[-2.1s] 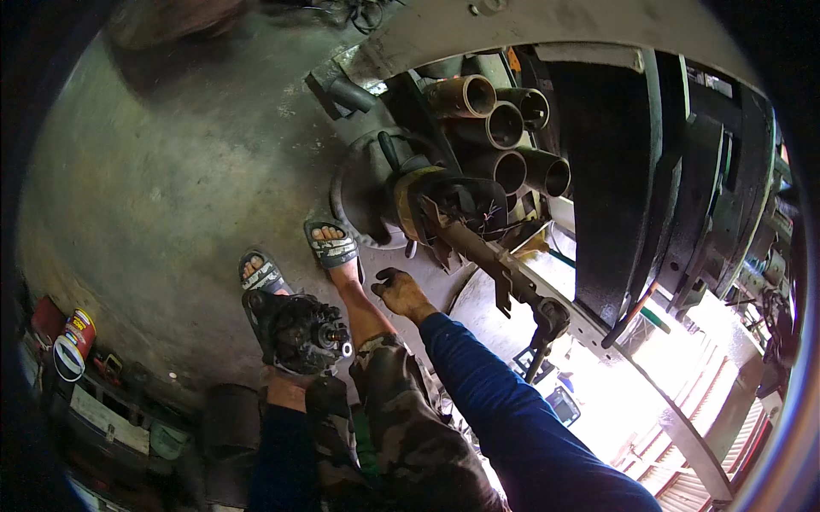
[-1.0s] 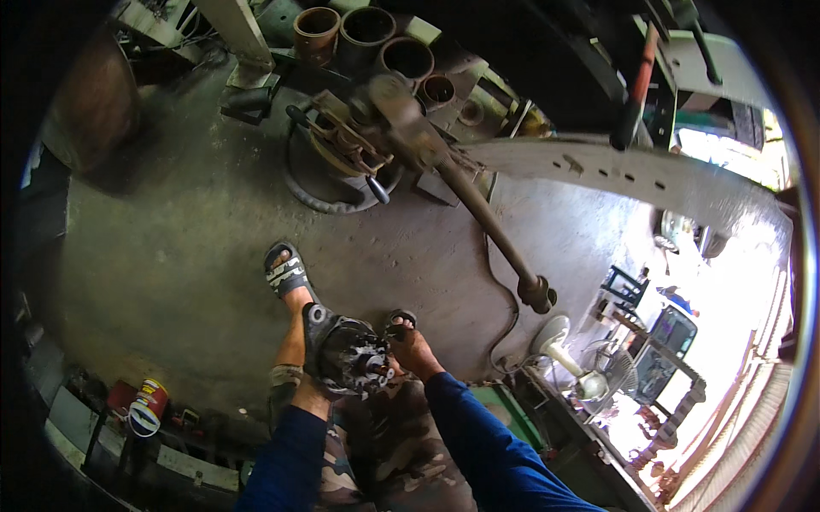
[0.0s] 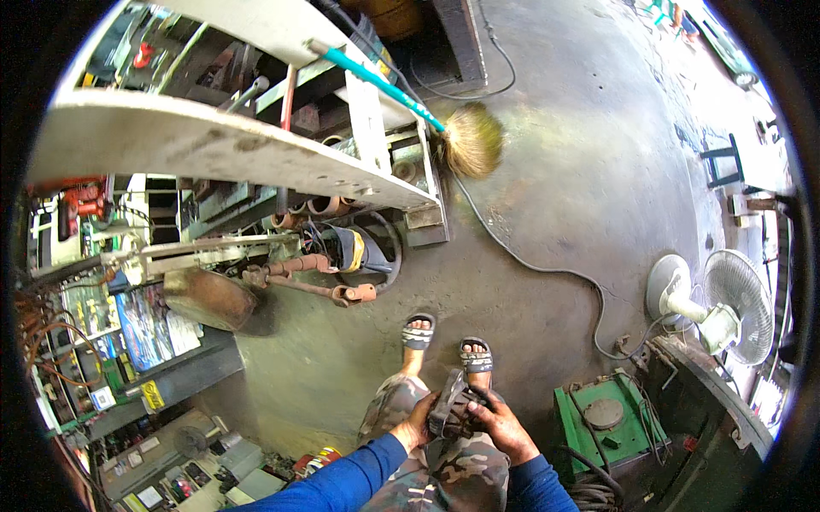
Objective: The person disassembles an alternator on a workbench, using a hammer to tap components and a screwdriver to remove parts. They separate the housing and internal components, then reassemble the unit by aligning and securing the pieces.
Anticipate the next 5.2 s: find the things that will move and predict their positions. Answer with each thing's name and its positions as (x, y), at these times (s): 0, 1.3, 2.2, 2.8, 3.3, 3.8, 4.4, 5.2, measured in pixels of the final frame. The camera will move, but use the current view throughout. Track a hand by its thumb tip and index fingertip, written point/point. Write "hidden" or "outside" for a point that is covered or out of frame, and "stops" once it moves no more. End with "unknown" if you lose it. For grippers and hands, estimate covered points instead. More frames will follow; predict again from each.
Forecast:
alternator housing with rotor: (452, 406) (629, 86) hidden hidden hidden hidden outside outside
left hand: (439, 391)/(460, 395) (600, 46)/(615, 91) unknown
right hand: (470, 403)/(467, 392) (686, 193)/(683, 208) unknown

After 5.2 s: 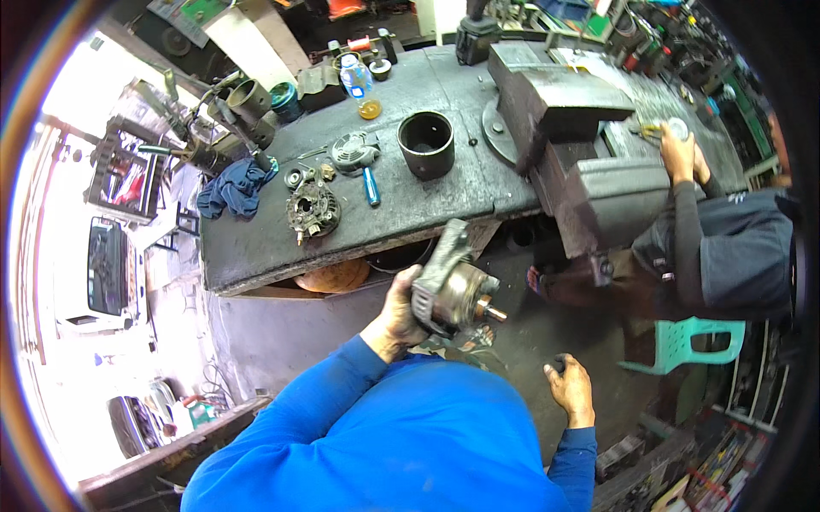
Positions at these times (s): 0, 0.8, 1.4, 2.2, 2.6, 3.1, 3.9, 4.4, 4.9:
alternator housing with rotor: (452, 289) (418, 111) (439, 132) (433, 159) (430, 156) (426, 153) (442, 155) (444, 154) (450, 138)
left hand: (408, 259)/(459, 265) (425, 140)/(402, 82) (436, 159)/(426, 101) (395, 142)/(388, 156) (397, 127)/(402, 132) (394, 126)/(403, 129) (411, 129)/(418, 133) (414, 124)/(418, 136) (438, 108)/(445, 126)
right hand: (548, 369)/(559, 360) (495, 213)/(502, 197) (469, 135)/(483, 132) (461, 149)/(469, 157) (459, 158)/(464, 176) (460, 153)/(462, 176) (475, 152)/(478, 174) (468, 153)/(479, 154) (423, 151)/(455, 107)

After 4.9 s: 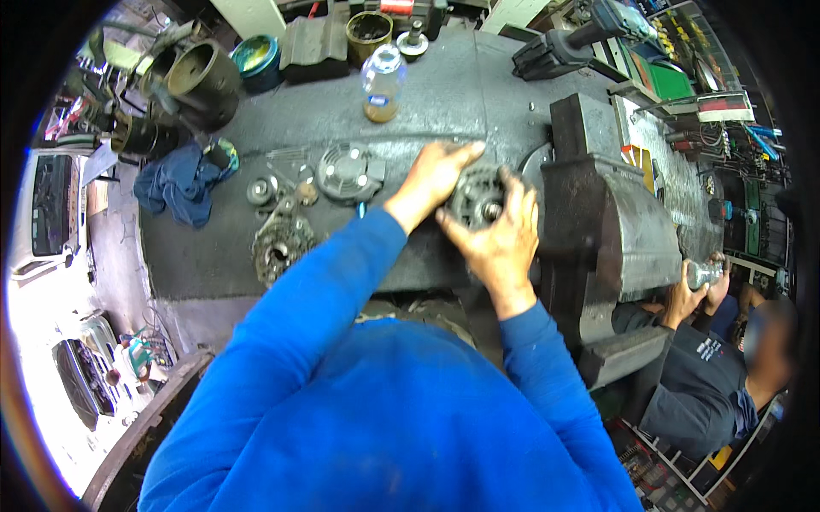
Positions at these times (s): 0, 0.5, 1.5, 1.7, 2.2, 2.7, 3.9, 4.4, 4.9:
alternator housing with rotor: (482, 201) (491, 196) (642, 119) (653, 121) (657, 118) (632, 111) (636, 96) (645, 114) (637, 103)
black steel pipe sleeve: hidden (467, 220) (614, 130) (615, 131) (640, 141) (605, 142) stops
left hand: (478, 147)/(474, 164) (466, 242)/(445, 173) (626, 162)/(607, 84) (616, 163)/(607, 88) (634, 166)/(620, 93) (628, 115)/(596, 77) (634, 129)/(629, 54) (612, 122)/(661, 87) (619, 136)/(637, 63)
right hand: (446, 216)/(506, 173) (477, 186)/(518, 161) (654, 92)/(652, 85) (661, 108)/(664, 79) (645, 125)/(661, 87) (658, 89)/(657, 94) (647, 262)/(649, 256) (648, 332)/(649, 324) (655, 320)/(657, 309)

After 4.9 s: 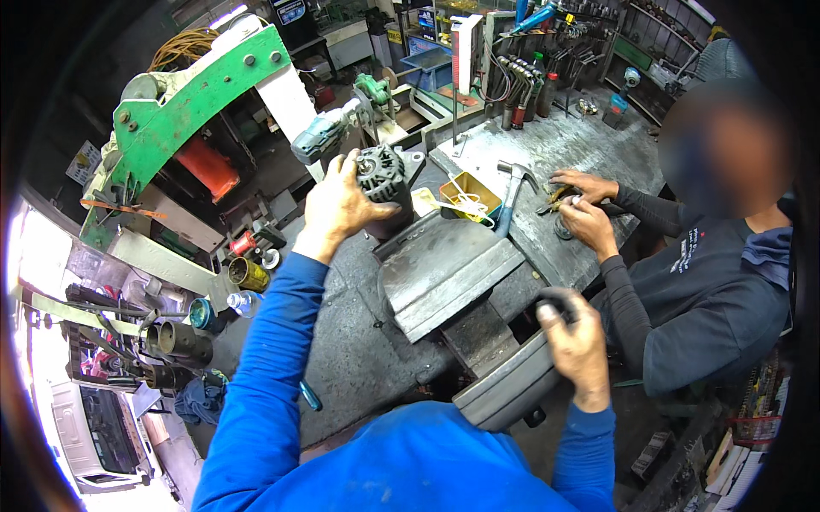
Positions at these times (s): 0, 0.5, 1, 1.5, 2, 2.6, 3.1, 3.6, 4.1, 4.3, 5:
short sledgehammer with dark handle: hidden hidden hidden (591, 209) (593, 216) (545, 131) (406, 135) (404, 123) (405, 138) (404, 113) (430, 130)
left hand: (391, 211)/(354, 149) (382, 217)/(369, 141) (381, 217)/(356, 150) (378, 219)/(352, 145) (381, 221)/(346, 153) (387, 217)/(351, 149) (386, 219)/(363, 149) stops
right hand: (545, 312)/(550, 297) (510, 257)/(516, 245) (411, 154)/(416, 166) (540, 124)/(546, 131) (607, 221)/(602, 203) (557, 161)/(567, 145) (419, 140)/(438, 123) (417, 136)/(439, 123) (417, 141)/(446, 127) (415, 139)/(445, 127) (442, 143)/(461, 128)

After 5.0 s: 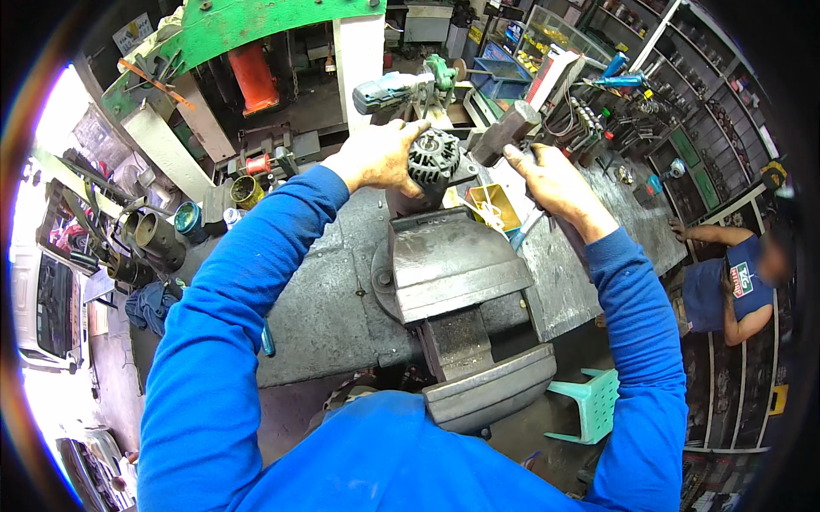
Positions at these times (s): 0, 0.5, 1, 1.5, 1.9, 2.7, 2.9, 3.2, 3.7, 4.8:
short sledgehammer with dark handle: (504, 134) (467, 60) (434, 79) (485, 118) (477, 94) (460, 74) (458, 100) (460, 99) (586, 265) (598, 339)
left hand: (414, 192)/(422, 120) (424, 194)/(403, 122) (423, 197)/(405, 128) (395, 128)/(388, 130) (430, 115)/(434, 127) (436, 113)/(440, 125) (437, 112)/(440, 124) (438, 112)/(440, 124) (422, 106)/(426, 124) (616, 256)/(602, 266)
right hand: (503, 150)/(520, 145) (465, 77)/(493, 90) (440, 97)/(467, 98) (491, 136)/(514, 136) (483, 115)/(508, 129) (461, 96)/(488, 104) (462, 112)/(494, 117) (465, 109)/(492, 110) (584, 280)/(602, 274) (604, 358)/(605, 351)

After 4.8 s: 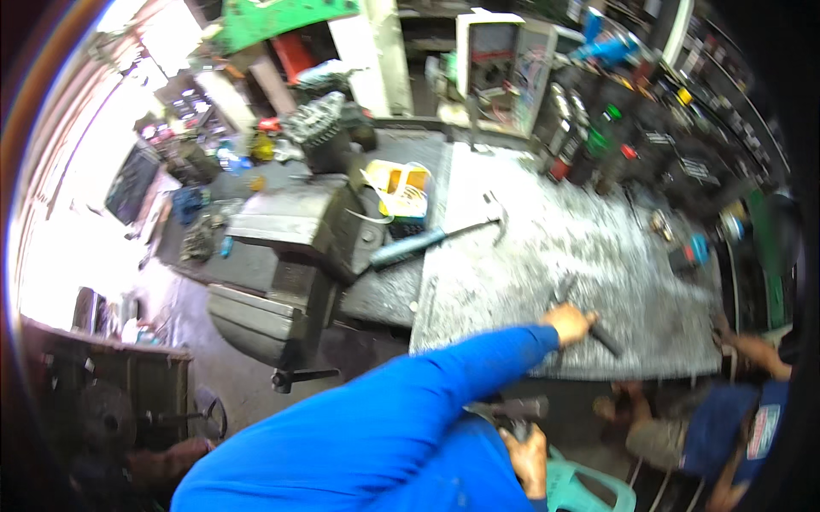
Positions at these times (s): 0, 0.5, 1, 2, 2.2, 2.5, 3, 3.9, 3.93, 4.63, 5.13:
short sledgehammer with dark handle: (520, 410) (590, 372) (579, 337) outside outside (288, 37) (293, 35) (294, 36) (297, 35) (277, 3) outside
ball-peen hammer with dark handle: (566, 291) (565, 267) (555, 245) (304, 88) (310, 89) stops
left hand: (593, 317)/(576, 324) (580, 301)/(563, 296) (542, 266)/(519, 268) (280, 114)/(274, 105) (275, 109)/(276, 104) (273, 104)/(275, 101) (273, 107)/(279, 101) (278, 111)/(281, 106) stops
right hand: (502, 433)/(516, 427) (573, 399)/(583, 388) (567, 365)/(575, 351) (359, 27)/(365, 17) (305, 16)/(316, 8) (315, 43)/(321, 38) (319, 32)/(322, 21) (317, 41)/(328, 33) (323, 48)/(333, 39) (298, 14)/(309, 8) (342, 4)/outside

